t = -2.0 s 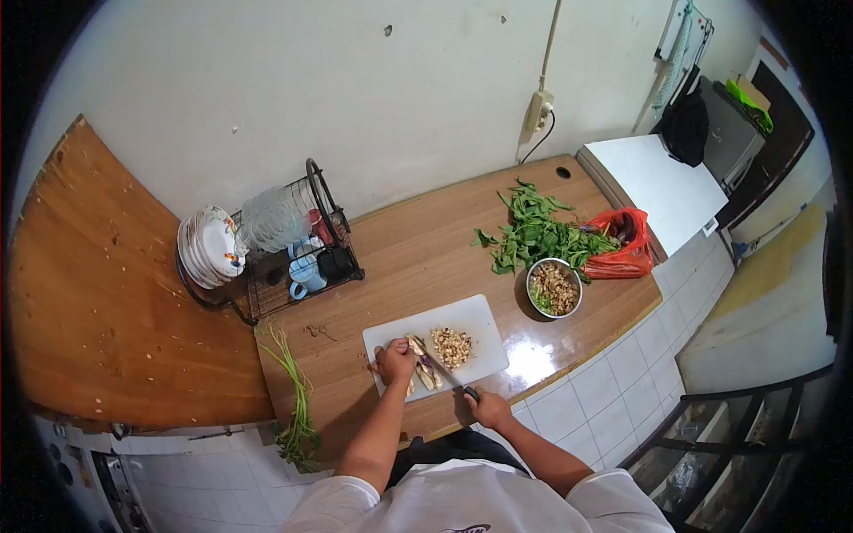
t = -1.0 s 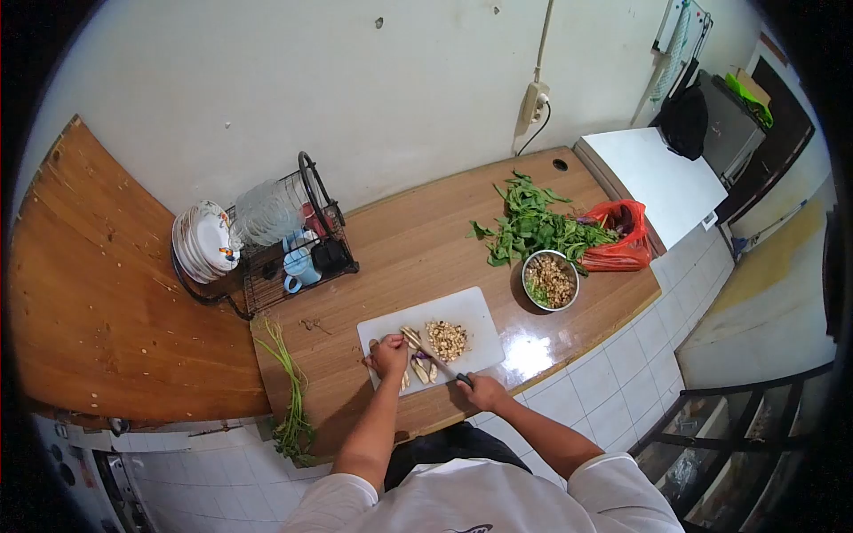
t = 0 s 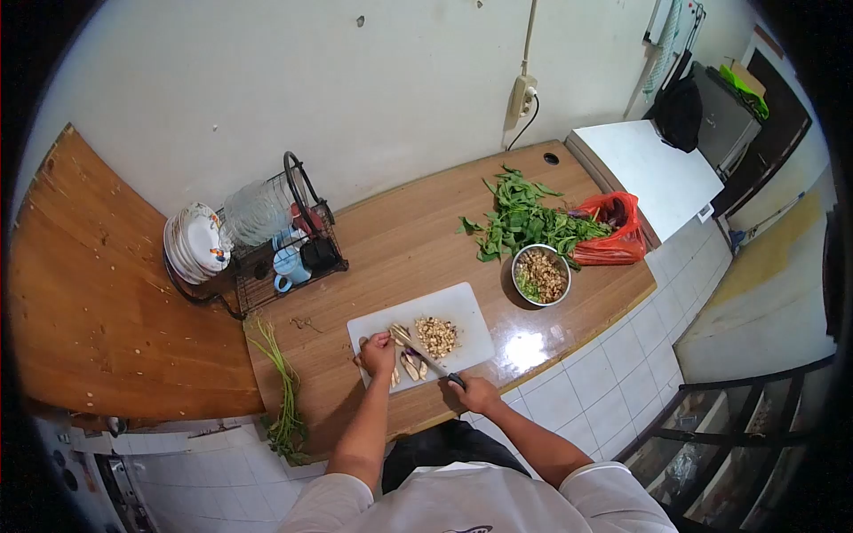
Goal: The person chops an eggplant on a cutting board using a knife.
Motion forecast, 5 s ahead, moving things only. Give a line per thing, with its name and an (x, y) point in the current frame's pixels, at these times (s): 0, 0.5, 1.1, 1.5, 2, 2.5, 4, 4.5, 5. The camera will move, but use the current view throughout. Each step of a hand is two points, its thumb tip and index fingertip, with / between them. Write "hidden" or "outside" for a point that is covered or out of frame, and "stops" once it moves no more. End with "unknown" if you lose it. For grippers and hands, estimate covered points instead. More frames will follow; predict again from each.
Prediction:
black-handled kitchen knife: (435, 366) (427, 360) (429, 361) (448, 365) (484, 384) (475, 387) (470, 395) (461, 391) (456, 388)
sliced eggplant wedge: (400, 334) (399, 334) (399, 335) (399, 335) (397, 342) (380, 327) stops
thin eggplant strips: (396, 376) (396, 376) (396, 376) (396, 376) (396, 376) (396, 376) (379, 331) stops
left hand: (393, 337)/(388, 336) (395, 337)/(388, 336) (393, 339)/(387, 338) (389, 344)/(384, 327) (392, 351)/(402, 335) (383, 360)/(369, 345) (384, 339)/(388, 321) (384, 365)/(377, 362) (388, 344)/(381, 331)
right hand: (450, 384)/(459, 384) (443, 378)/(455, 379) (443, 377)/(452, 379) (464, 388)/(471, 391) (494, 409)/(498, 417) (485, 408)/(489, 413) (482, 417)/(487, 422) (475, 413)/(479, 416) (471, 410)/(477, 413)

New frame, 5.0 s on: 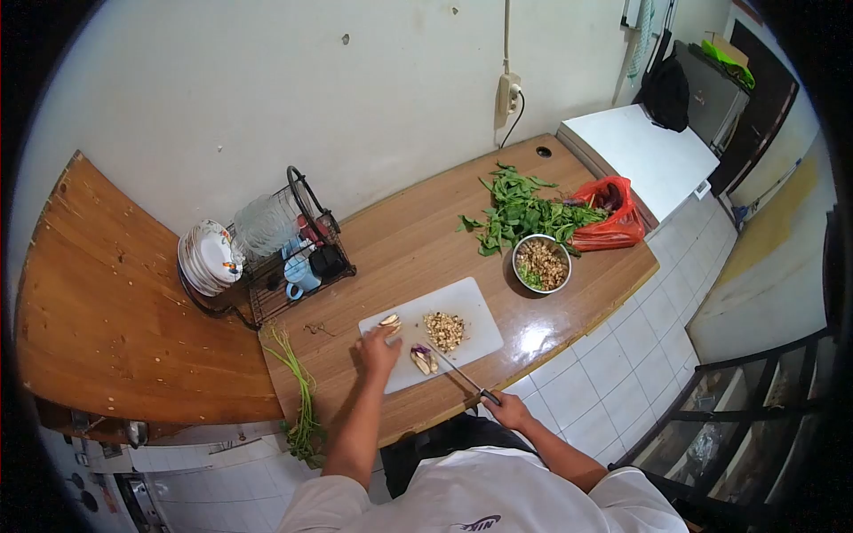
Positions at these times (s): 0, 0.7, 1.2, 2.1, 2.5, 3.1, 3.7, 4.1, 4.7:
black-handled kitchen knife: (467, 378) (454, 380) (429, 393) (417, 382) (420, 383) (426, 397) stops
pale eggplant wedge: (420, 362) (402, 362) (405, 364) (405, 362) (404, 363) (406, 368) stops
left hand: (398, 341)/(391, 328) (404, 362)/(396, 353) (400, 361)/(396, 363) (401, 361)/(397, 363) (401, 362)/(397, 362) (398, 363)/(396, 364) (395, 363)/(392, 363) (398, 364)/(396, 364) (401, 370)/(393, 364)
right hand: (482, 399)/(489, 403) (468, 402)/(474, 406) (440, 409)/(450, 411) (430, 400)/(442, 401) (431, 404)/(443, 403) (436, 416)/(447, 418) (432, 413)/(444, 411) (434, 416)/(445, 420) (429, 418)/(440, 418)

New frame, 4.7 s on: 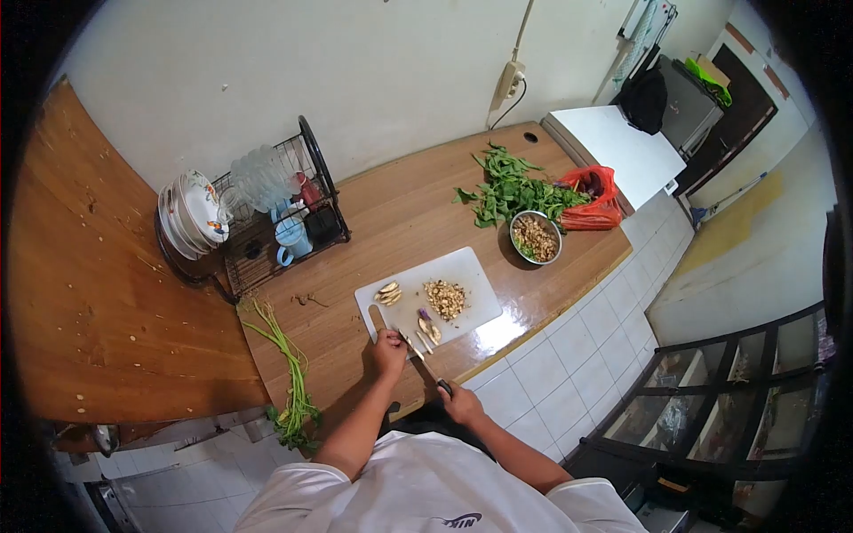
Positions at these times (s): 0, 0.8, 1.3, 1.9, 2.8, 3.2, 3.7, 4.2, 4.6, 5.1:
black-handled kitchen knife: (429, 369) (420, 351) (438, 370) (455, 388) (471, 382) (471, 383) (471, 384) (469, 380) (462, 373) (446, 375)
pale eggplant wedge: (409, 344) (407, 337) (409, 341) (408, 348) (417, 343) (407, 308) (394, 302) hidden hidden hidden
purple-tipped eggplant wedge: (426, 324) (426, 324) (426, 324) (426, 324) (426, 324) (426, 324) (426, 324) (423, 324) (411, 314) (402, 331)
left hand: (405, 340)/(396, 334) (404, 344)/(390, 336) (413, 347)/(415, 343) (398, 351)/(407, 343) (410, 344)/(416, 340) (402, 311)/(404, 305) (397, 308)/(390, 298) (420, 323)/(432, 314) (412, 316)/(412, 313) (409, 346)/(401, 335)
right hand: (438, 388)/(446, 389) (434, 372)/(445, 371) (449, 387)/(458, 378) (475, 418)/(484, 413) (483, 412)/(491, 410) (482, 415)/(490, 412) (481, 417)/(489, 413) (479, 410)/(485, 408) (470, 405)/(478, 401) (458, 395)/(464, 396)

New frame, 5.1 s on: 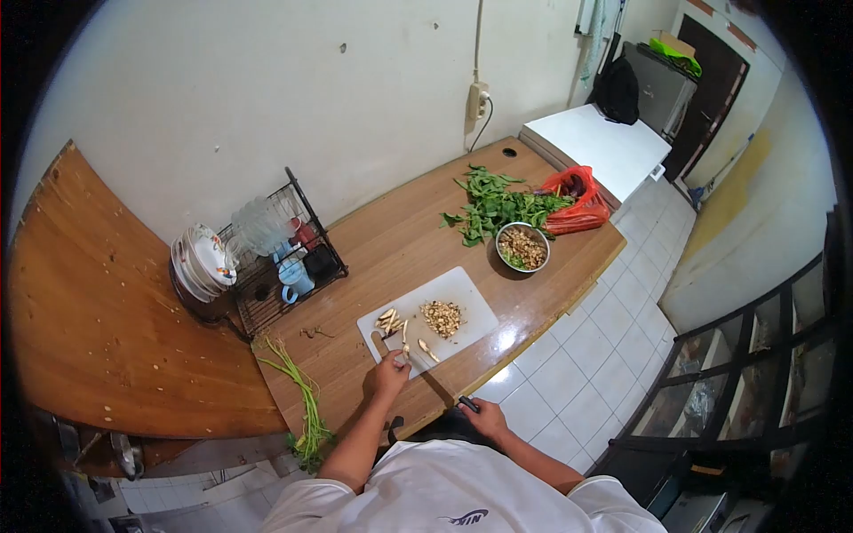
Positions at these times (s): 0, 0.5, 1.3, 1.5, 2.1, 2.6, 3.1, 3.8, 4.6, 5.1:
black-handled kitchen knife: (448, 388) (446, 377) (439, 365) (434, 364) (433, 362) (430, 361) (437, 355) (440, 368) (428, 366) (431, 367)
right hand: (460, 406)/(468, 407) (459, 390)/(468, 394) (460, 378)/(470, 380) (454, 377)/(463, 379) (457, 375)/(463, 375) (454, 374)/(461, 374) (456, 370)/(466, 370) (462, 380)/(468, 379) (447, 378)/(456, 380) (452, 382)/(458, 379)

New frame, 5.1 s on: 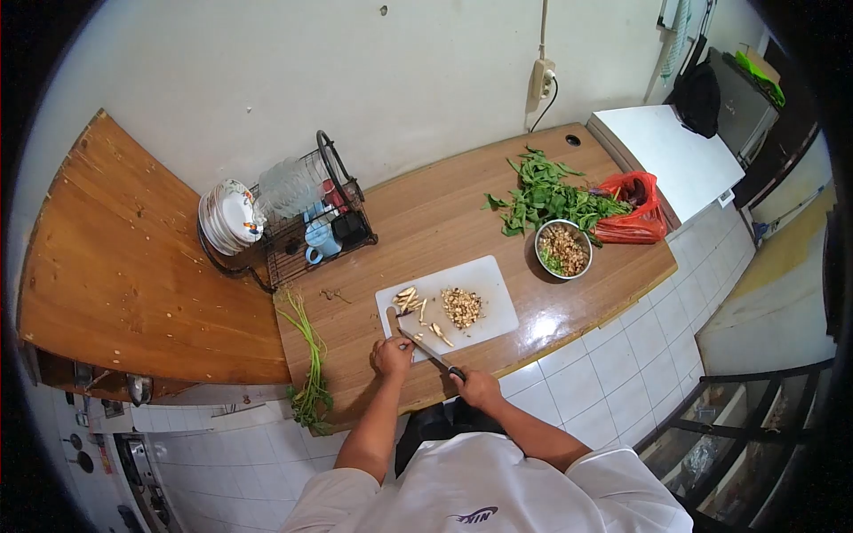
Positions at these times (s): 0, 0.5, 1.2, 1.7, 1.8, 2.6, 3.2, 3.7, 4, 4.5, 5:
black-handled kitchen knife: (436, 356) (441, 359) (440, 356) (438, 366) (438, 366) (437, 369) (438, 369) (444, 368) (445, 380) (435, 382) (433, 378)
purple-tipped eggplant wedge: (409, 341) (412, 346) (410, 344) (405, 348) (405, 348) (403, 352) (401, 361) (408, 346) stops
right hand: (452, 377)/(461, 374) (455, 374)/(464, 373) (457, 378)/(467, 377) (457, 387)/(466, 387) (456, 385)/(466, 385) (453, 387)/(463, 386) (452, 388)/(462, 387) (454, 392)/(464, 394) (450, 399)/(460, 398) (441, 399)/(452, 401) (441, 396)/(453, 398)

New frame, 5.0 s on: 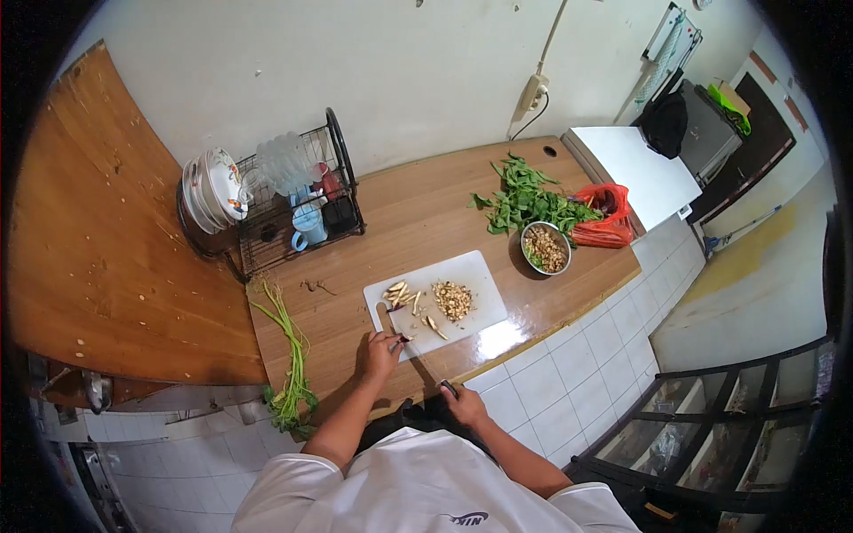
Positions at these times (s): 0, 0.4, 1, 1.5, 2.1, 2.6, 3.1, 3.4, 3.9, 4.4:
black-handled kitchen knife: (429, 370) (426, 369) (431, 365) (430, 375) (425, 365) (431, 347) (449, 355) (465, 369) (482, 374) (496, 365)
purple-tipped eggplant wedge: (403, 340) (404, 339) (401, 341) (403, 340) (399, 340) (401, 332) (417, 329) (423, 343) (412, 313) (420, 312)
left hand: (401, 346)/(399, 339) (401, 345)/(396, 340) (402, 345)/(399, 340) (399, 344)/(397, 341) (400, 340)/(397, 339) (402, 335)/(399, 334) (422, 326)/(405, 316) (416, 323)/(404, 313) (413, 321)/(408, 315) (424, 319)/(423, 310)
right hand: (441, 388)/(449, 390) (437, 389)/(445, 391) (444, 385)/(454, 388) (441, 394)/(448, 397) (435, 380)/(443, 384) (446, 374)/(458, 373) (458, 380)/(471, 375) (478, 401)/(489, 402) (489, 407)/(498, 410) (503, 397)/(511, 399)

